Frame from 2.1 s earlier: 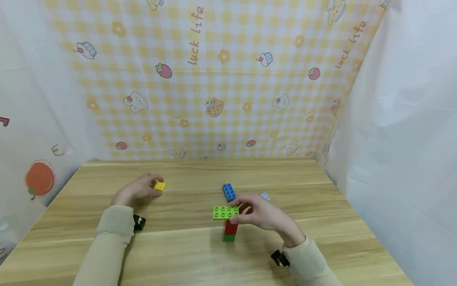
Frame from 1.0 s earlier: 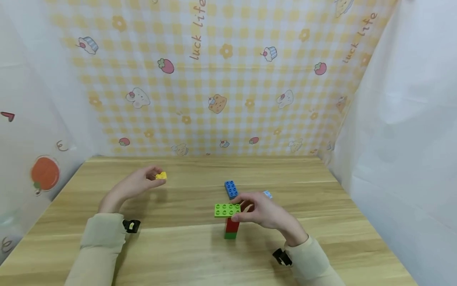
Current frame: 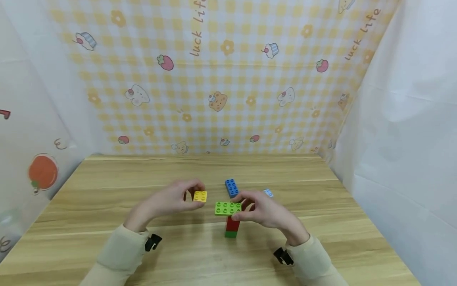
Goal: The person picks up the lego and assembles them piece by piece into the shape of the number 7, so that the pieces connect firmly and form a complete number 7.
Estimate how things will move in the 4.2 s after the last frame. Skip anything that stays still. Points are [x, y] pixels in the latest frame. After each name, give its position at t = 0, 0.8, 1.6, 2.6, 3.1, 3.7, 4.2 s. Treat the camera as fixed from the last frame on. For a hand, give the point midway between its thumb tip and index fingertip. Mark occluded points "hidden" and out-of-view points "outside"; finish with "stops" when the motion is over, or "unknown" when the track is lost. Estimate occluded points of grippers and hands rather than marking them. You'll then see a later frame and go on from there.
small yellow lego plate: [201, 196] [209, 205] stops
left hand: [202, 201] [211, 211] [214, 212] stops
right hand: [229, 212] [228, 213] [228, 213] [229, 213] [248, 187] [251, 182] [235, 184]

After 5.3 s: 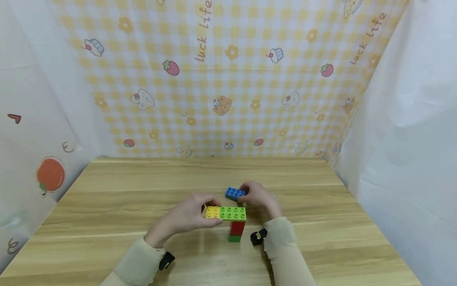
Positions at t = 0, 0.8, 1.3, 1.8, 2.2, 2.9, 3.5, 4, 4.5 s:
long blue lego brick: [235, 194] [240, 186] [238, 190] [230, 202] [226, 206] [220, 209] stops
right hand: [236, 198] [241, 191] [240, 194] [232, 205] [227, 209] [222, 212] [221, 214] [221, 212] [218, 215]

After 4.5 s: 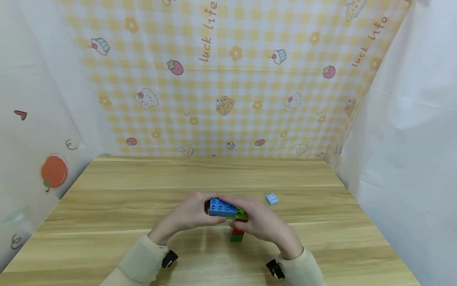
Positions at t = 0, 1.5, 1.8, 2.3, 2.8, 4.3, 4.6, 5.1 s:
left hand: [225, 214] [218, 207] [219, 208] [219, 208] [220, 207] [220, 208] [220, 209] [221, 204]

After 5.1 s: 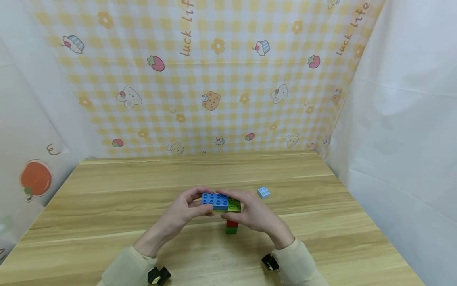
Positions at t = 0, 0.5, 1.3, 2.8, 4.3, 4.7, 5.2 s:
small light blue lego brick: [264, 192] [264, 192] [264, 192] [261, 188] [237, 199] [235, 199] [234, 201]
right hand: [216, 205] [239, 190] [263, 181] [259, 191] [234, 204] stops

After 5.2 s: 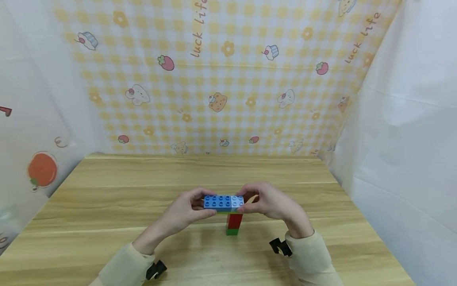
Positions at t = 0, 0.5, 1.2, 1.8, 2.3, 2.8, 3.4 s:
small yellow lego plate: hidden hidden hidden [207, 191] [207, 178] [209, 179] [209, 182]
red and green lego column with lime top plate: [233, 219] [234, 220] [231, 220] [229, 207] [228, 194] stops
long blue lego brick: [217, 203] [217, 203] [212, 204] [212, 183] [212, 171] [214, 173] [214, 177]
small light blue lego brick: [237, 202] [238, 202] [232, 202] [229, 183] [226, 171] [227, 173] [227, 178]
left hand: [214, 206] [214, 206] [205, 208] [200, 186] [199, 175] [203, 177] [201, 178]
right hand: [234, 207] [234, 208] [230, 216] [229, 199] [226, 186] [228, 188] [228, 189]

